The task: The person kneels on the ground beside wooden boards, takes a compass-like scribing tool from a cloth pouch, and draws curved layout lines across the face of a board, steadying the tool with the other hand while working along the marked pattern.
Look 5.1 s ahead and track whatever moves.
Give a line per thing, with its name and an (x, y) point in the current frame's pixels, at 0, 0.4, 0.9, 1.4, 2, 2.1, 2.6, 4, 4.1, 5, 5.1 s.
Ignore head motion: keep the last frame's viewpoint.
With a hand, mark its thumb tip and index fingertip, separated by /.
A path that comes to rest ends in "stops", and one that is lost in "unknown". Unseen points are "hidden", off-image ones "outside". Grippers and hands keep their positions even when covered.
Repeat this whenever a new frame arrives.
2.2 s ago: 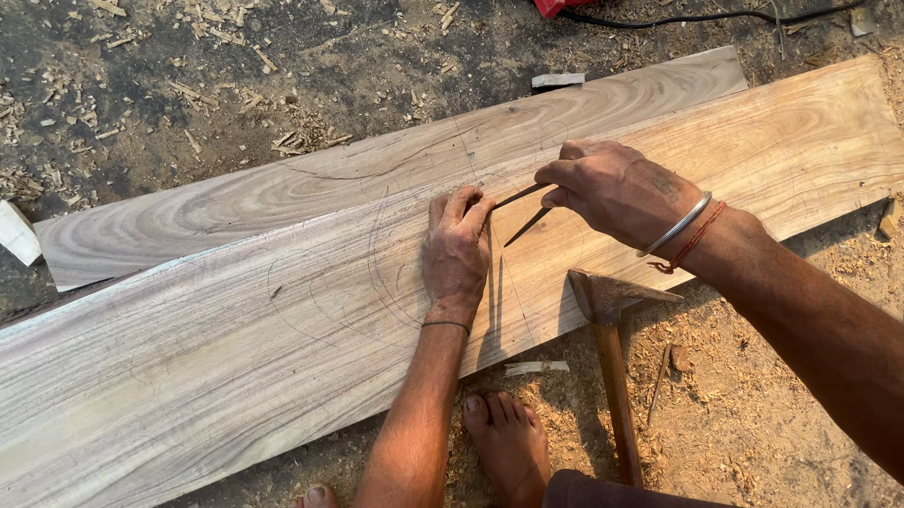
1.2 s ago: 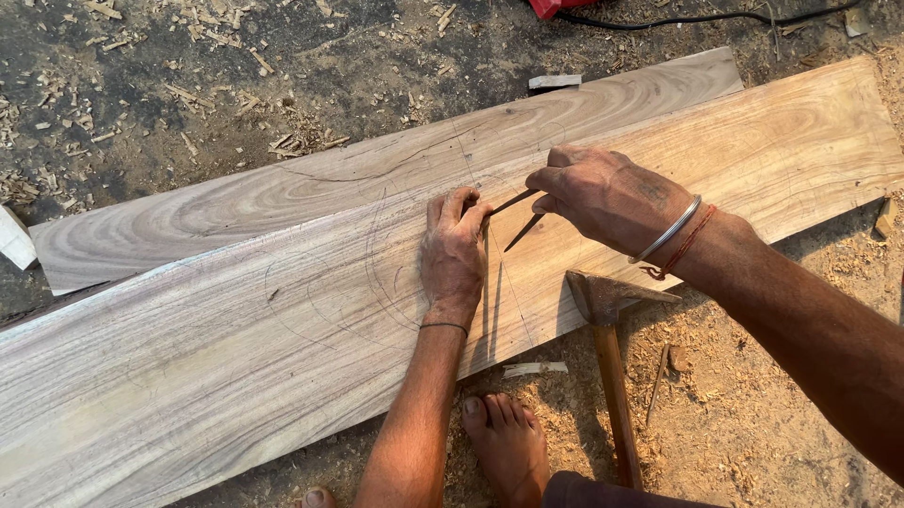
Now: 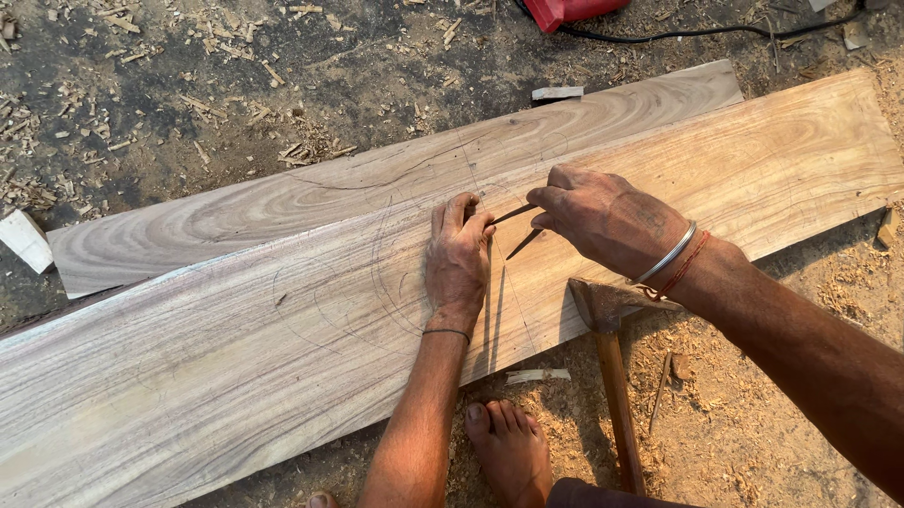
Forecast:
metal scribing compass: (528, 220) (528, 221) (527, 225) (526, 225) (524, 225) (524, 225) (520, 220) (510, 189) (509, 188) (528, 197) (525, 196)
left hand: (493, 229)/(490, 218) (494, 228)/(491, 219) (495, 229)/(492, 220) (493, 228)/(492, 221) (494, 228)/(491, 219) (494, 228)/(491, 219) (441, 218)/(445, 204) (444, 231)/(440, 215) (461, 228)/(453, 214) (511, 218)/(503, 214) (512, 218)/(504, 213)
right hand: (538, 226)/(530, 198) (537, 226)/(531, 199) (537, 233)/(534, 204) (537, 237)/(534, 207) (535, 240)/(533, 210) (533, 240)/(531, 210) (530, 225)/(532, 204) (506, 160)/(545, 182) (506, 161)/(541, 183) (631, 287)/(635, 317) (619, 350)/(634, 365)

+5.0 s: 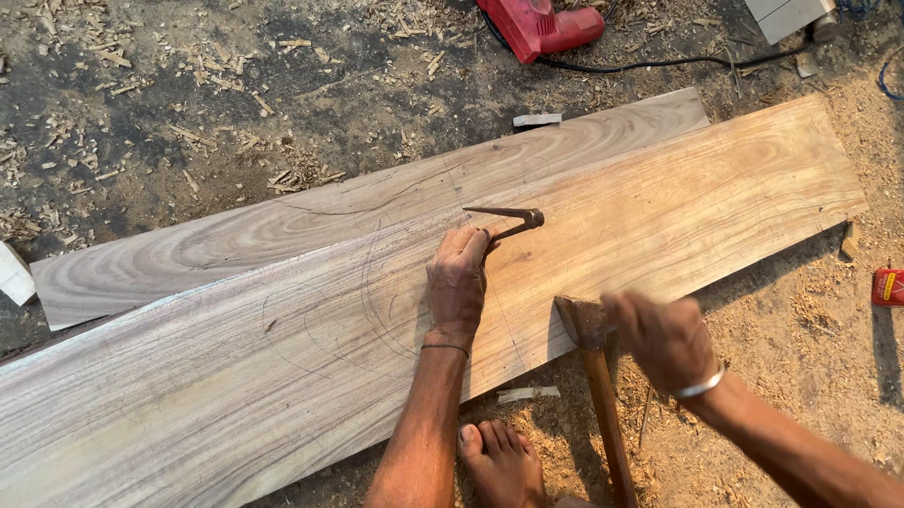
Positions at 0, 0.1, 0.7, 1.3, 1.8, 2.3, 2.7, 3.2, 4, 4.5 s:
metal scribing compass: (514, 219) (511, 218) (510, 217) (507, 217) (507, 213) (507, 214) (495, 216) (507, 213) (477, 229) (471, 241)
wooden-handled adze hammer: (597, 377) (597, 377) (623, 370) (645, 304) (644, 322) (624, 323) stops
left hand: (499, 239)/(491, 236) (499, 239)/(492, 235) (499, 238)/(491, 230) (498, 239)/(490, 231) (495, 238)/(488, 231) (497, 239)/(489, 231) (492, 237)/(486, 225) (375, 215)/(372, 207) stops
right hand: (616, 304)/(622, 332) (607, 366)/(623, 380) (600, 313)/(589, 348) (589, 259)/(593, 268) (602, 247)/(615, 266) (589, 190)/(562, 201) (501, 201)/(519, 228) (522, 199)/(542, 229) (488, 233)/(508, 228) (494, 252)/(504, 242)

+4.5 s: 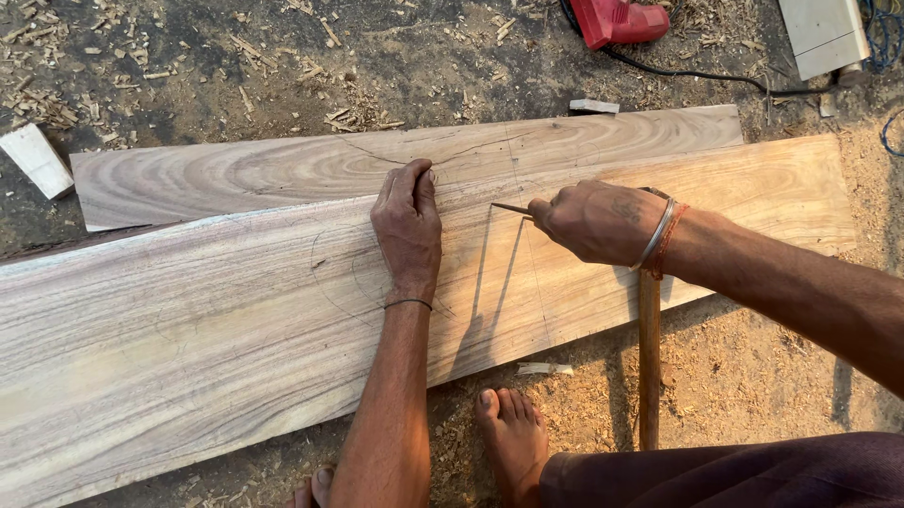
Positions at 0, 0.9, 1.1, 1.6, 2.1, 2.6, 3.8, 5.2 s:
metal scribing compass: (520, 212) (528, 231) (535, 233) (549, 227) (553, 224) (549, 228) (550, 210) (526, 209)
right hand: (543, 226)/(551, 217) (581, 239)/(537, 219) (588, 246)/(545, 226) (600, 237)/(589, 221) (575, 230)/(581, 218) (571, 238)/(569, 235) (587, 216)/(595, 209) (539, 190)/(536, 178)

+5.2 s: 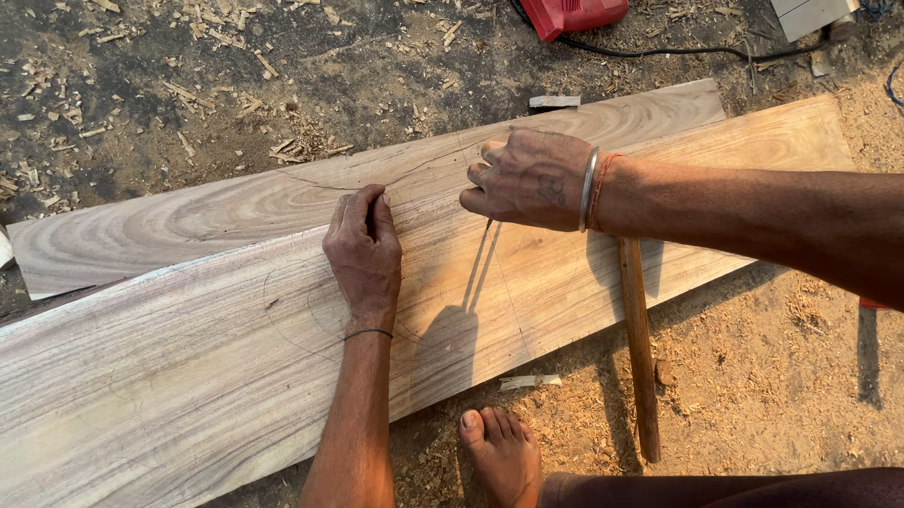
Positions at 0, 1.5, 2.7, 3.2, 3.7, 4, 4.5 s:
metal scribing compass: (490, 219) (492, 220) (472, 215) (486, 243) (489, 246) (474, 223) (499, 199)
right hand: (500, 197)/(496, 185) (499, 203)/(465, 185) (491, 228)/(497, 210) (514, 251)/(492, 239) (509, 249)/(493, 244) (484, 221)/(484, 214) (501, 181)/(507, 183)

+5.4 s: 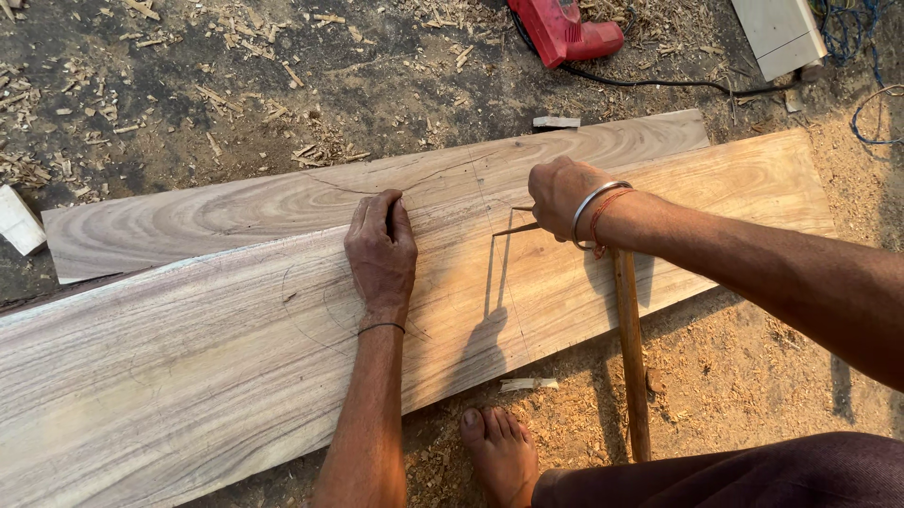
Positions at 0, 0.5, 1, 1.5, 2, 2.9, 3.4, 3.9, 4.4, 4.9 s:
metal scribing compass: (525, 219) (515, 223) (509, 236) (528, 238) (518, 233) (517, 220) (515, 225) (525, 222) (516, 219) (516, 223)
left hand: (399, 204)/(397, 195) (507, 235)/(496, 210) (517, 230)/(516, 216) (516, 242)/(520, 226) (509, 239)/(520, 224) (514, 229)/(512, 219) (511, 231)/(512, 220) (514, 230)/(518, 217) (513, 227)/(513, 214) (512, 232)/(508, 222)
right hand: (556, 230)/(562, 211) (533, 201)/(547, 217) (510, 214)/(525, 189) (539, 253)/(543, 234) (533, 241)/(548, 245) (530, 220)/(531, 213) (530, 233)/(539, 222) (537, 226)/(545, 233) (531, 225)/(537, 216) (532, 219)/(520, 210)

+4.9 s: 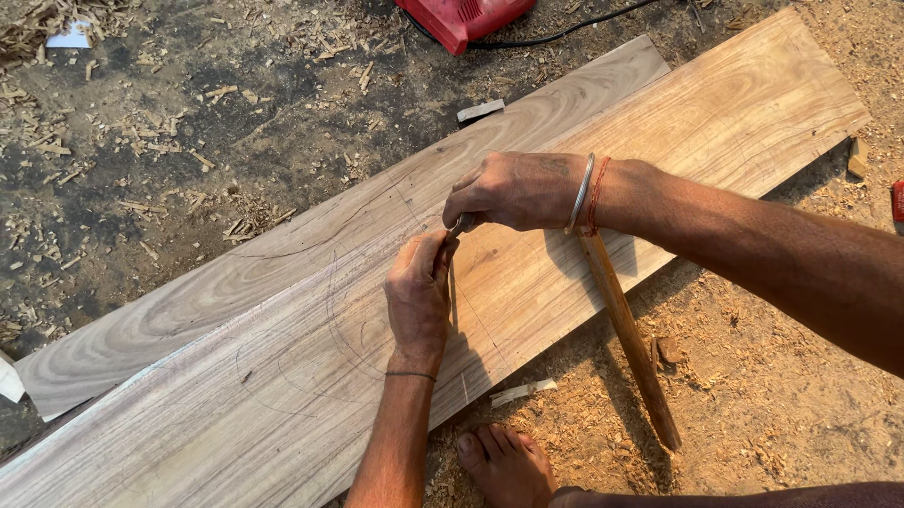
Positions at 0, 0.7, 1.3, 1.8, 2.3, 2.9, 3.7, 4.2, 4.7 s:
metal scribing compass: (453, 233) (450, 226) (443, 230) (442, 227) (450, 228) (446, 228) (451, 225) (451, 219) (445, 211)
left hand: (455, 242)/(448, 233) (400, 276)/(392, 259) (404, 278)/(397, 266) (404, 278)/(396, 263) (433, 233)/(418, 220) (427, 226)/(417, 218) (420, 227)/(418, 215) (418, 221)/(419, 212) (420, 196)/(404, 202)
right hand: (465, 226)/(450, 221) (458, 238)/(438, 212) (462, 242)/(425, 213) (446, 217)/(448, 213) (447, 222)/(468, 234) (444, 223)/(473, 224) (442, 218)/(477, 237) (440, 213)/(473, 227) (431, 197)/(459, 210)

